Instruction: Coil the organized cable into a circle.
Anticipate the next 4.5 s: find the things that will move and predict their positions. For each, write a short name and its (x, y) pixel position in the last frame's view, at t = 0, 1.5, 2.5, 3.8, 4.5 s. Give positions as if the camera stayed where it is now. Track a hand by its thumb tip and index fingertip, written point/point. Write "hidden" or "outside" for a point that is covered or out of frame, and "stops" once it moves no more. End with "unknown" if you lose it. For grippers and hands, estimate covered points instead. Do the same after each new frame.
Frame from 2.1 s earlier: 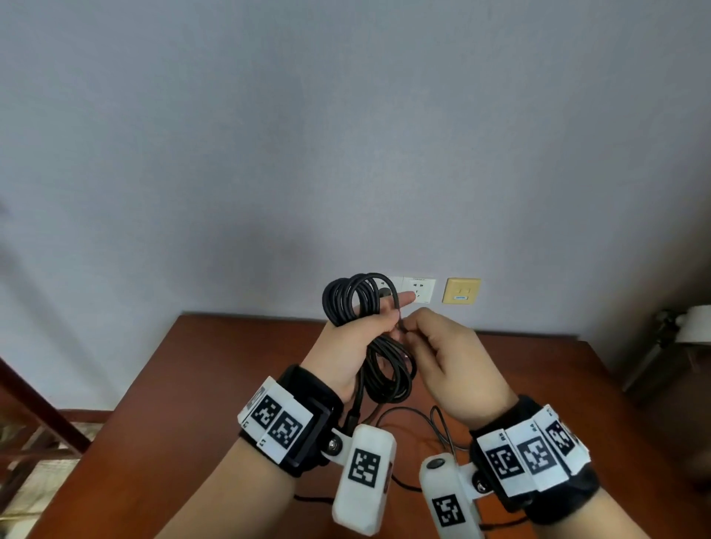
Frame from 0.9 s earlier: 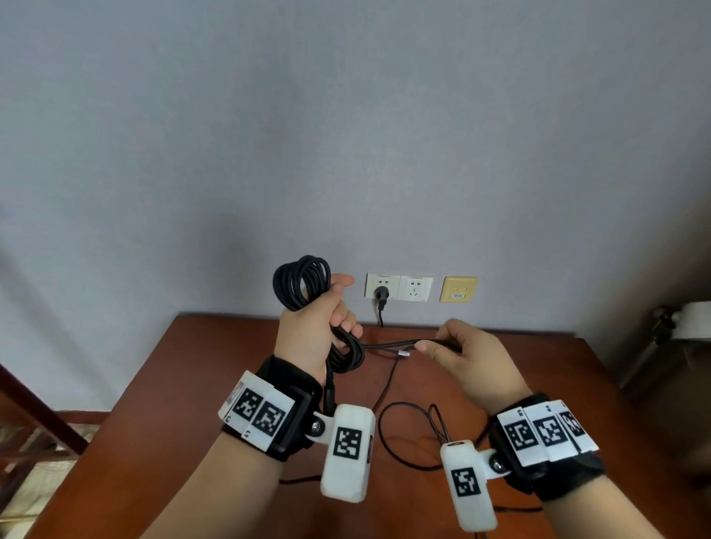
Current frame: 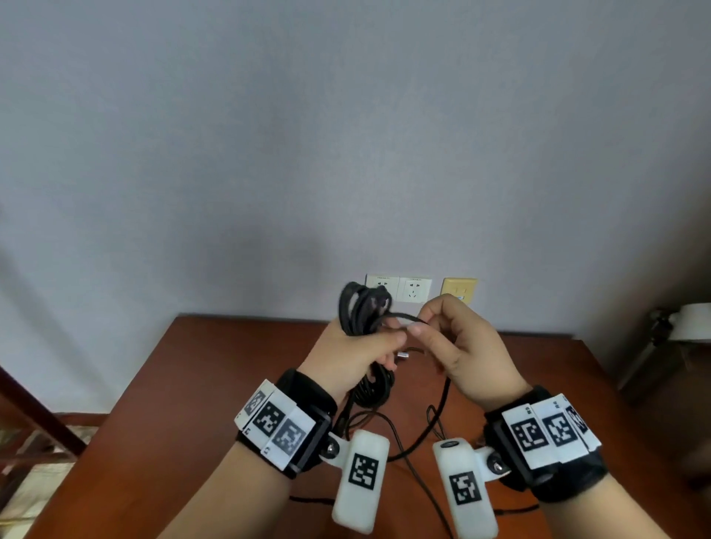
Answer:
black cable: (366, 329) (352, 332) (325, 319) (371, 337) (327, 304)
left hand: (402, 331)/(403, 334) (375, 305)/(392, 320) (365, 318)/(357, 314) (416, 339)/(420, 324) (336, 269)/(346, 299)
right hand: (408, 327)/(421, 327) (387, 338)/(401, 345) (415, 354)/(392, 354) (423, 311)/(413, 312) (426, 315)/(417, 304)

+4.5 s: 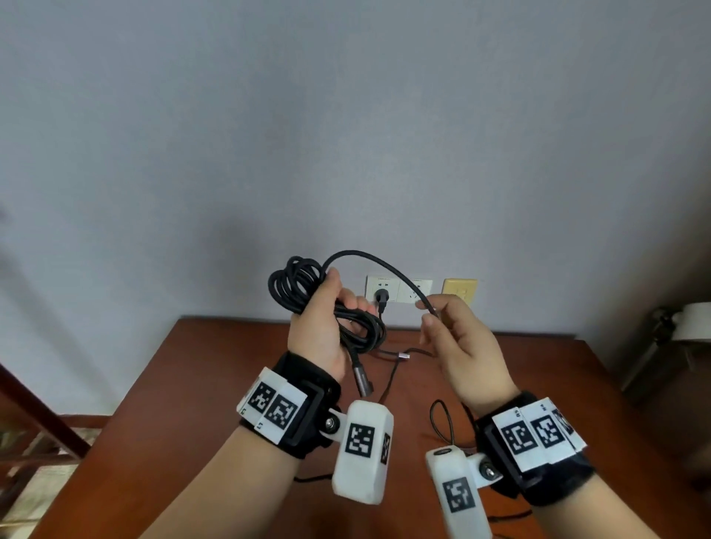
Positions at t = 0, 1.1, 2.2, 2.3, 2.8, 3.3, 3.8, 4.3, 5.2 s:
black cable: (325, 304) (350, 312) (379, 335) (380, 336) (349, 320) (368, 324) (353, 323) (307, 301) (365, 325)
left hand: (335, 270)/(344, 299) (373, 282)/(391, 298) (411, 346)/(407, 345) (417, 346)/(422, 342) (372, 288)/(372, 315) (407, 321)/(415, 297) (373, 293)/(403, 302) (330, 276)/(329, 296) (402, 331)/(402, 322)
right hand: (424, 315)/(415, 304) (399, 339)/(388, 344) (416, 312)/(407, 321) (405, 316)/(395, 323) (431, 319)/(432, 323) (407, 328)/(380, 306) (397, 338)/(415, 336) (431, 339)/(422, 346) (405, 308)/(412, 306)

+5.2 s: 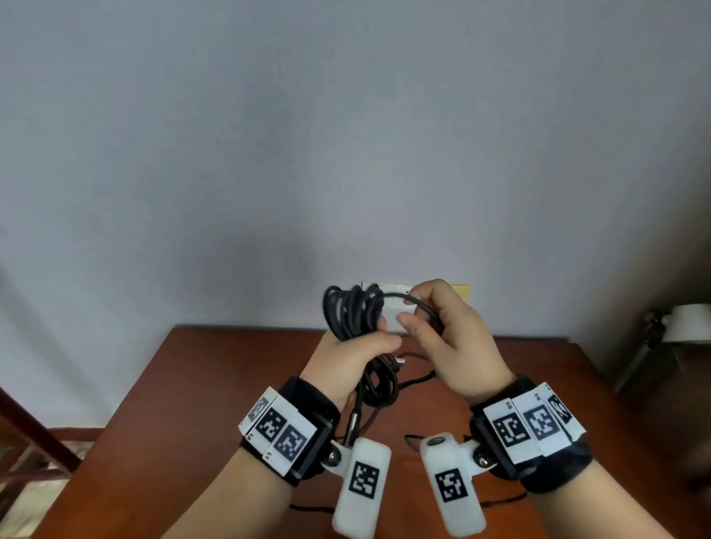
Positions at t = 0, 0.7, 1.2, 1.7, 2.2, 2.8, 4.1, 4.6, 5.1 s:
black cable: (360, 333) (367, 336) (360, 334) (358, 329) (320, 317) (345, 327) (370, 341) (354, 332) (307, 317)
left hand: (397, 338)/(397, 330) (416, 352)/(417, 329) (388, 312)/(402, 319) (397, 319)/(392, 306) (338, 293)/(335, 304) (376, 316)/(372, 330) (406, 329)/(409, 323) (386, 308)/(401, 294) (332, 292)/(330, 290)
right hand: (399, 316)/(407, 314) (403, 317)/(384, 297) (387, 343)/(378, 304) (387, 347)/(363, 340) (412, 357)/(428, 379) (416, 339)/(392, 336) (417, 335)/(379, 319) (404, 331)/(381, 319) (412, 358)/(433, 377)

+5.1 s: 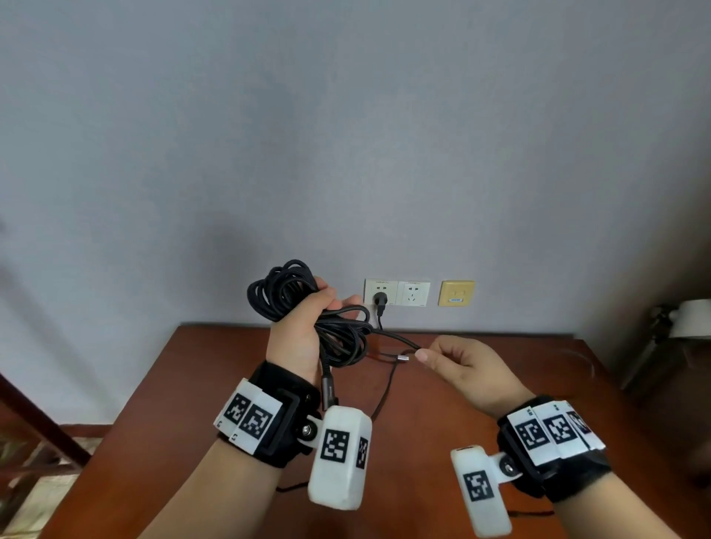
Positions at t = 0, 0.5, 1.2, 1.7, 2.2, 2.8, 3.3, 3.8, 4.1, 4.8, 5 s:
black cable: (310, 312) (354, 328) (356, 328) (334, 324) (370, 339) (347, 329) (290, 305) (350, 329) (360, 338) (370, 342) (369, 345)
left hand: (335, 288)/(332, 286) (382, 325)/(379, 326) (392, 316)/(388, 308) (357, 297)/(357, 307) (410, 330)/(406, 307) (384, 311)/(382, 318) (315, 282)/(314, 286) (386, 332)/(383, 310) (399, 339)/(394, 327) (403, 337)/(407, 336) (405, 337)/(407, 319)
right hand: (415, 353)/(436, 372) (427, 334)/(415, 338) (402, 308)/(389, 313) (432, 307)/(422, 318) (394, 329)/(383, 343) (406, 356)/(392, 358) (441, 336)/(441, 337) (411, 332)/(395, 333) (408, 305)/(387, 313) (397, 333)/(393, 345) (395, 329)/(391, 338)

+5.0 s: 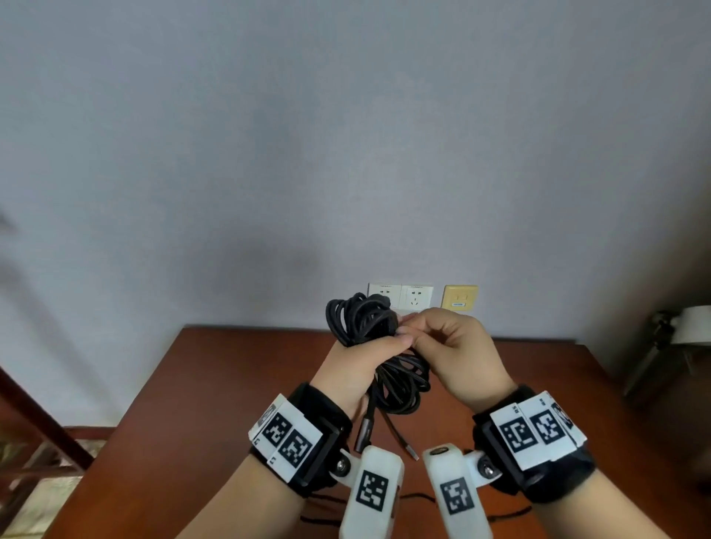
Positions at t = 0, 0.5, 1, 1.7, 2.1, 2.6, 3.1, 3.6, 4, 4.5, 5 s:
black cable: (377, 347) (374, 345) (318, 314) (383, 347) (389, 345) (340, 314) (372, 327) (364, 330) (309, 315) (365, 330) (384, 328)
left hand: (412, 338)/(414, 321) (406, 322)/(417, 326) (343, 283)/(342, 304) (407, 318)/(422, 327) (439, 348)/(426, 344) (359, 282)/(361, 303) (405, 301)/(414, 296) (393, 308)/(397, 327) (327, 291)/(328, 301) (397, 328)/(393, 321) (420, 343)/(405, 330)
right hand: (401, 331)/(398, 340) (397, 331)/(408, 357) (436, 350)/(461, 371) (413, 321)/(412, 325) (395, 330)/(418, 310) (424, 313)/(419, 319) (401, 315)/(410, 327) (392, 326)/(414, 339) (427, 332)/(441, 343) (415, 317)/(402, 321) (389, 328)/(407, 326)

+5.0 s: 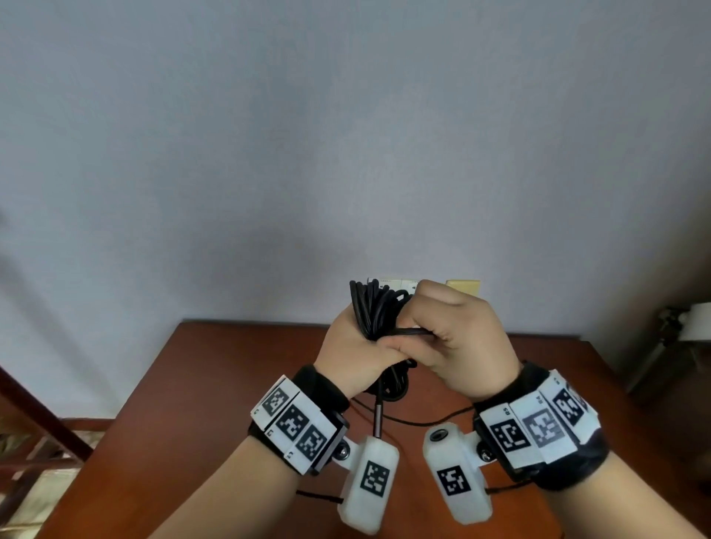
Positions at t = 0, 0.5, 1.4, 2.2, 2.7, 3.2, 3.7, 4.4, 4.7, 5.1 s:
black cable: (380, 329) (347, 321) (364, 333) (319, 316) (369, 344) (322, 322) (360, 343) (363, 337) (313, 317) (347, 337)
left hand: (418, 345)/(402, 331) (371, 304)/(374, 316) (395, 313)/(403, 302) (348, 299)/(342, 293) (413, 347)/(410, 325) (348, 314)/(348, 313) (387, 326)/(389, 340) (398, 324)/(397, 329) (343, 305)/(337, 299) (370, 351)/(353, 319)
right hand: (384, 330)/(404, 328) (443, 299)/(444, 311) (403, 331)/(426, 348) (440, 344)/(428, 348) (393, 333)/(405, 324) (433, 319)/(437, 320) (394, 317)/(402, 320) (389, 331)/(407, 355) (425, 350)/(435, 363) (420, 343)/(410, 345)

